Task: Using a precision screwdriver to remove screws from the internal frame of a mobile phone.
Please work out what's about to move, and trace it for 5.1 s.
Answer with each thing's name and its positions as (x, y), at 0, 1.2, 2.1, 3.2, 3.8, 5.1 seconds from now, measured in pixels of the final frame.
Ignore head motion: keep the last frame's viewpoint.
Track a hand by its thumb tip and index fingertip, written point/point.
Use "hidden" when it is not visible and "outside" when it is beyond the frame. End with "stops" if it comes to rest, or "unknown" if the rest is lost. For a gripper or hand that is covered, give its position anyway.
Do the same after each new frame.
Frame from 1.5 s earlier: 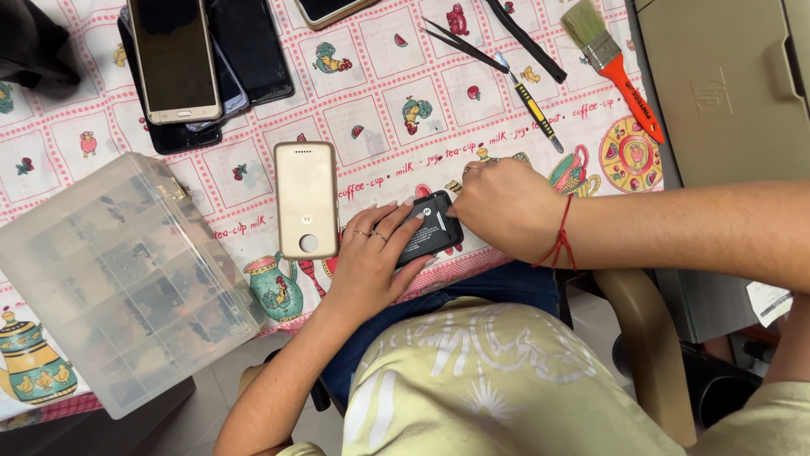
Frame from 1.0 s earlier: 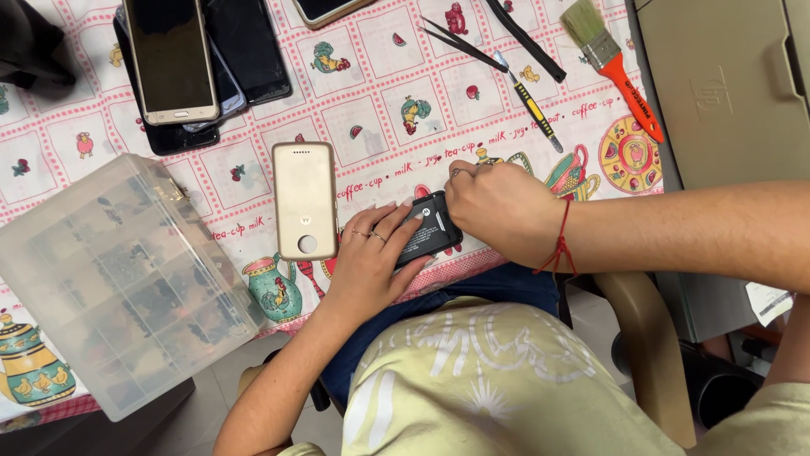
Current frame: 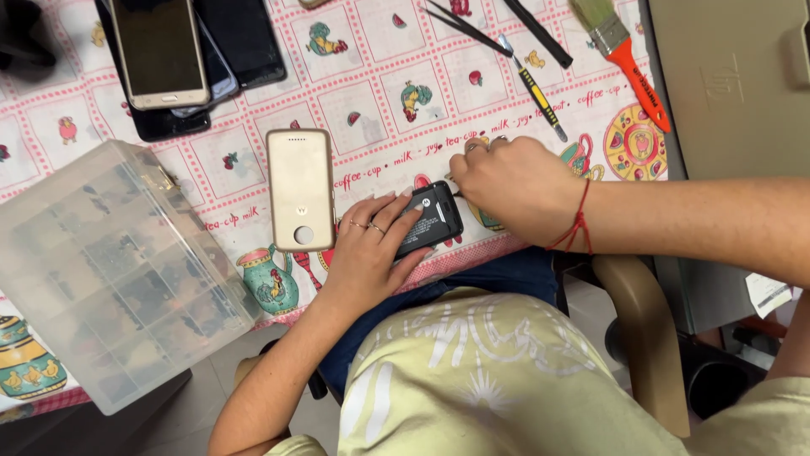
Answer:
black and yellow precision screwdriver: hidden hidden (503, 143) (495, 199) (485, 223) hidden
right hand: (496, 181)/(481, 170) (469, 125)/(445, 91) (505, 151)/(505, 136) (490, 206)/(489, 185) (479, 226)/(477, 216) (462, 241)/(465, 274)

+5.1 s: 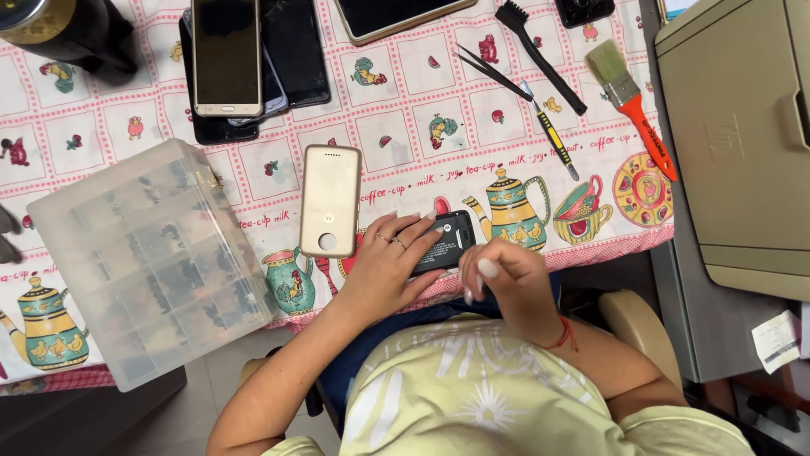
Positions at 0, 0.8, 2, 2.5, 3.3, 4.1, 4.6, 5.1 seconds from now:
black and yellow precision screwdriver: hidden (473, 256) (491, 243) (492, 242) (494, 240) (501, 234) stops
left hand: (442, 273)/(441, 234) (441, 273)/(440, 234) (401, 286)/(394, 229) (417, 288)/(387, 252) (416, 281)/(404, 235) (417, 283)/(397, 237) stops
right hand: (478, 259)/(478, 292) (479, 267)/(473, 265) (496, 247)/(515, 229) (501, 257)/(509, 235) (508, 239)/(523, 232) (498, 251)/(526, 217) (531, 230)/(521, 242) (518, 230)/(502, 230)

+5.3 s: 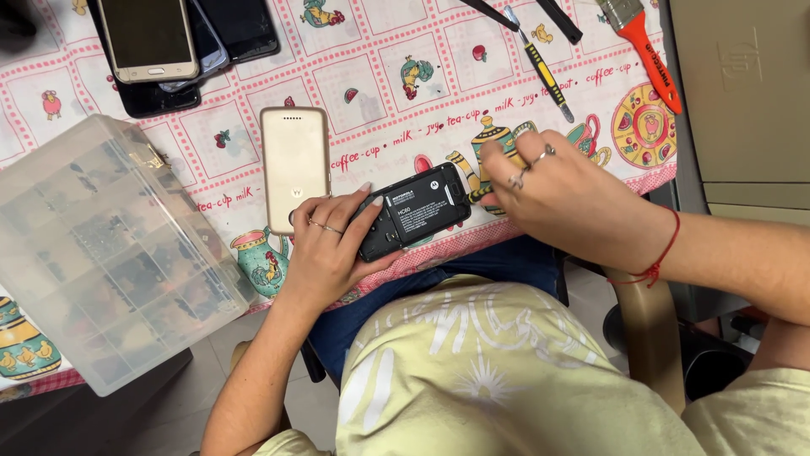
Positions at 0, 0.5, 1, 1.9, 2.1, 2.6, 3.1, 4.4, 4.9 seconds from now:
black and yellow precision screwdriver: (489, 190) (492, 192) (494, 189) (503, 117) (499, 75) (513, 90) (528, 107) hidden hidden
left hand: (403, 249)/(377, 205) (403, 250)/(377, 205) (402, 251)/(376, 205) (402, 249)/(377, 204) (403, 247)/(377, 202) (402, 248)/(378, 202) (402, 248)/(382, 204) (398, 245)/(381, 192) (397, 247)/(372, 188)
right hand: (476, 199)/(508, 167) (476, 207)/(516, 167) (480, 205)/(519, 173) (500, 120)/(528, 117) (520, 90)/(476, 54) (519, 99)/(448, 49) (518, 115)/(501, 101) (492, 187)/(475, 184) (472, 175)/(491, 164)

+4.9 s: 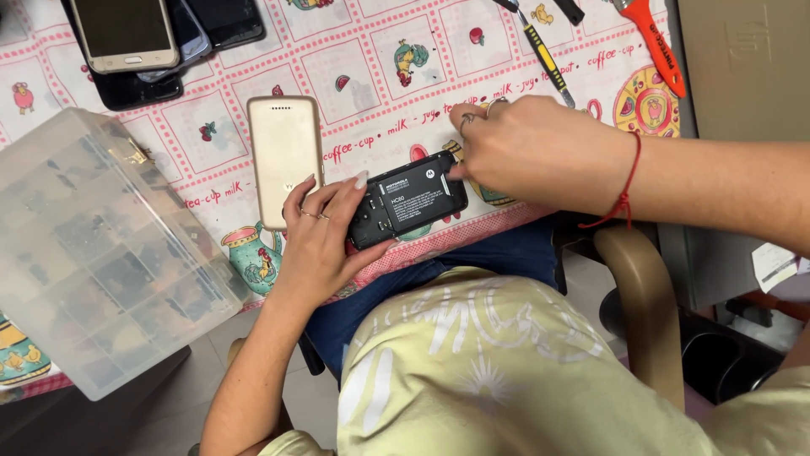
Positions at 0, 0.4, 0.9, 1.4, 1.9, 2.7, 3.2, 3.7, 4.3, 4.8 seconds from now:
black and yellow precision screwdriver: hidden hidden hidden hidden hidden hidden hidden (474, 169) (478, 179) (510, 140)
right hand: (470, 166)/(489, 154) (500, 153)/(475, 160) (496, 155)/(472, 143) (490, 151)/(455, 148) (509, 161)/(484, 145) (482, 172)/(493, 161) (490, 180)/(485, 147) (480, 182)/(492, 141) (507, 160)/(498, 142) (505, 153)/(541, 142)

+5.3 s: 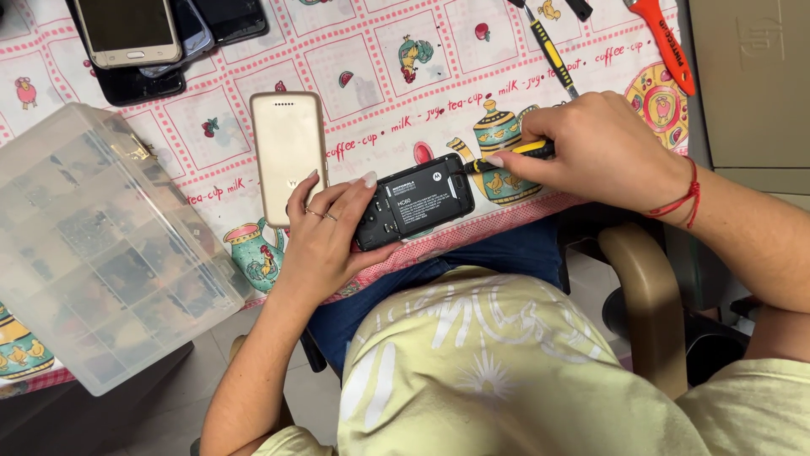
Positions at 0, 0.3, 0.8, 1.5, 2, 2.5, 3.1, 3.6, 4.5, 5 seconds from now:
black Motorola phone with exposed battery: (413, 201) (412, 201) (412, 201) (413, 202) (413, 203) (411, 195) (402, 180) (417, 179) (420, 172) (422, 172)
black and yellow precision screwdriver: (516, 153) (516, 154) (515, 156) (512, 115) (502, 72) (513, 92) (529, 72) stops
yellow and black metal spudger: (549, 51) (549, 51) (549, 51) (549, 51) (549, 51) (549, 51) (549, 51) (552, 48) (529, 113) (531, 139)
left hand: (400, 242)/(373, 185) (400, 243)/(373, 185) (400, 243)/(373, 187) (400, 244)/(375, 188) (400, 242)/(375, 187) (399, 235)/(364, 178) (379, 212)/(347, 164) (399, 229)/(363, 182) (394, 226)/(377, 179) (394, 224)/(379, 181)
right hand: (498, 162)/(543, 153) (501, 162)/(542, 153) (499, 162)/(543, 154) (504, 111)/(546, 117) (495, 68)/(532, 85) (510, 98)/(545, 98) (469, 163)/(481, 140) (562, 65)/(571, 68) (490, 151)/(499, 130) (491, 162)/(505, 155)

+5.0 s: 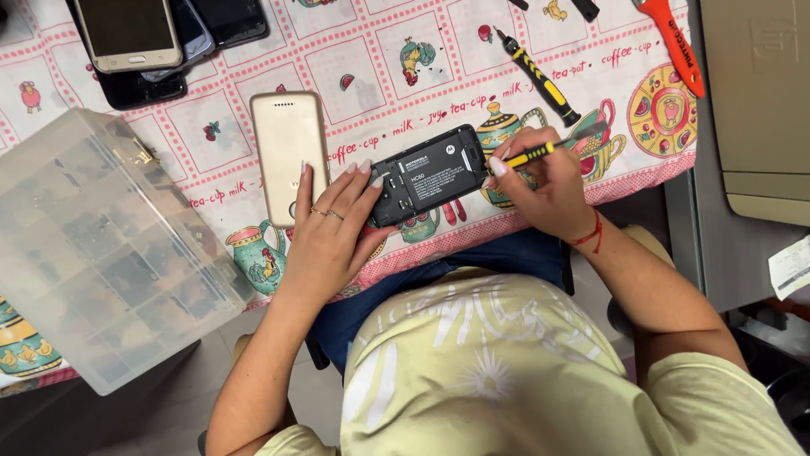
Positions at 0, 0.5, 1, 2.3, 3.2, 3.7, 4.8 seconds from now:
black Motorola phone with exposed battery: (427, 175) (427, 173) (427, 173) (428, 174) (428, 176) (428, 177) (426, 195)
yellow and black metal spudger: (537, 152) (542, 152) (556, 158) (548, 166) (521, 136) (524, 132) (536, 160)
left hand: (398, 227)/(382, 183) (398, 226)/(384, 181) (399, 226)/(383, 182) (398, 226)/(383, 185) (396, 227)/(382, 183) (396, 228)/(383, 185) (391, 231)/(395, 212)
right hand: (496, 164)/(511, 157) (499, 167)/(502, 160) (517, 165)/(521, 164) (514, 170)/(515, 171) (475, 193)/(490, 150) (478, 194)/(496, 154) (479, 202)/(504, 191)

